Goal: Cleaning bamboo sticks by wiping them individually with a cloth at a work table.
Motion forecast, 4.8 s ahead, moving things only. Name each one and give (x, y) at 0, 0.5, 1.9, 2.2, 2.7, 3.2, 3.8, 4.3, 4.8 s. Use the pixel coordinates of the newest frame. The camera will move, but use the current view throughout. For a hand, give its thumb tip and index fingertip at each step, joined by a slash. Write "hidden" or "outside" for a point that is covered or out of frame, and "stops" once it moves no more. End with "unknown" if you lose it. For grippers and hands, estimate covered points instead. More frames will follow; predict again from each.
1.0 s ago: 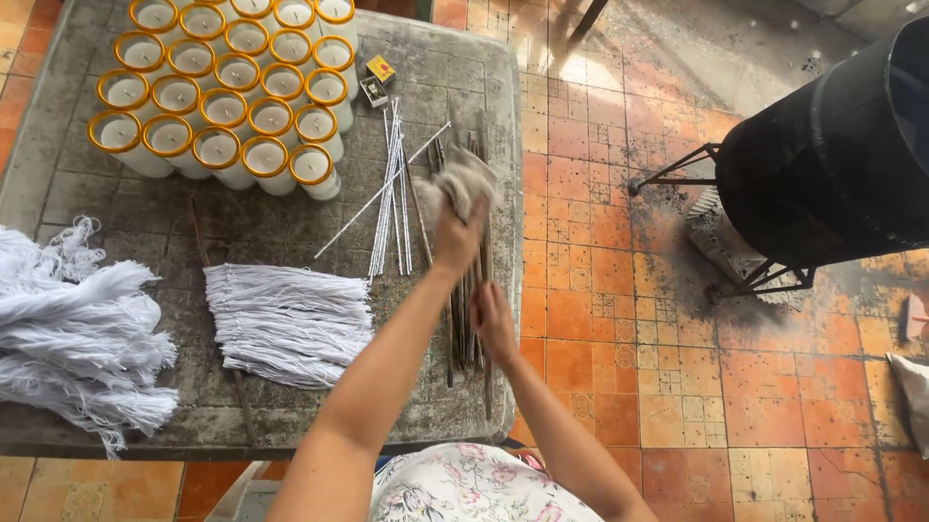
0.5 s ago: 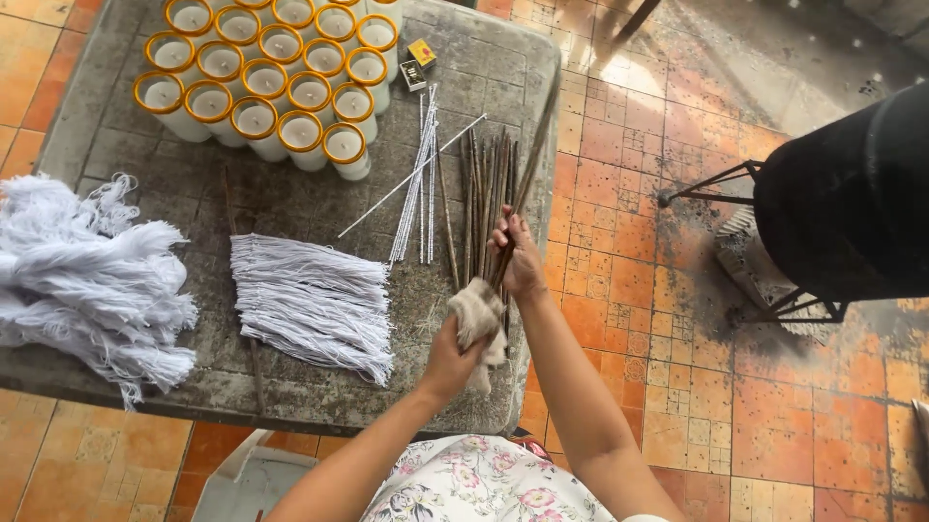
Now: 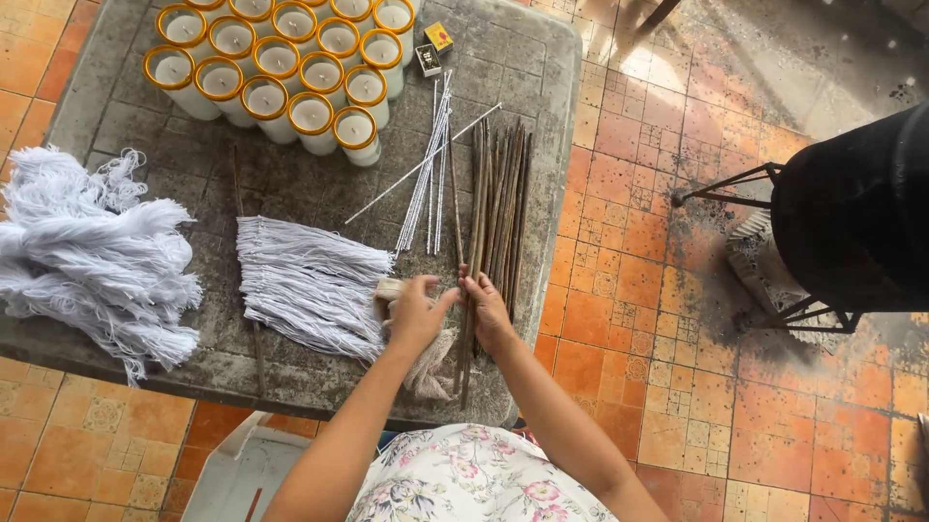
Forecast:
left hand: (452, 294)/(434, 290) (463, 272)/(454, 270) (484, 265)/(457, 248) (493, 261)/(458, 238) (498, 268)/(461, 234) (510, 264)/(463, 235) (523, 267)/(469, 237) (521, 282)/(512, 244) (495, 281)/(468, 244)
right hand: (466, 280)/(463, 268) (512, 290)/(518, 276) (512, 290)/(521, 294) (515, 293)/(520, 295) (516, 292)/(522, 295) (516, 293)/(523, 296) (520, 294)/(524, 295) (526, 288)/(534, 280) (521, 291)/(528, 290)

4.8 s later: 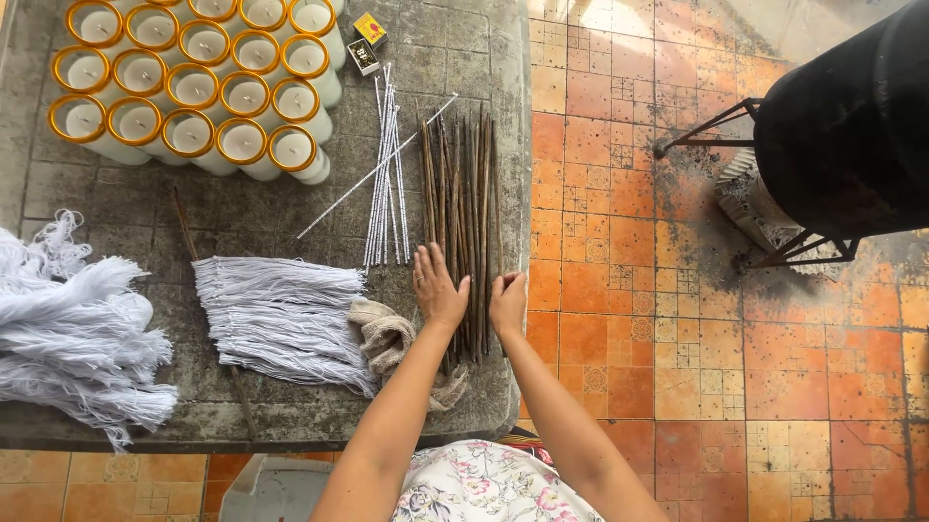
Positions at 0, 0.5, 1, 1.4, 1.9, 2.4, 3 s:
beige cloth: (386, 342) (386, 342) (386, 342) (386, 342) (394, 368) (516, 330) (703, 317)
brown bamboo stick: hidden hidden hidden hidden (492, 234) (519, 231) (666, 305)
left hand: (467, 276)/(431, 243) (350, 210)/(340, 178) (369, 222)/(353, 209) (386, 214)/(362, 197) (402, 404)/(416, 363) (506, 361)/(516, 301) (680, 343)/(671, 297)
right hand: (497, 281)/(503, 278) (455, 283)/(495, 273) (424, 278)/(483, 261) (429, 269)/(485, 259) (494, 283)/(494, 274) (515, 307)/(519, 294) (666, 351)/(660, 340)

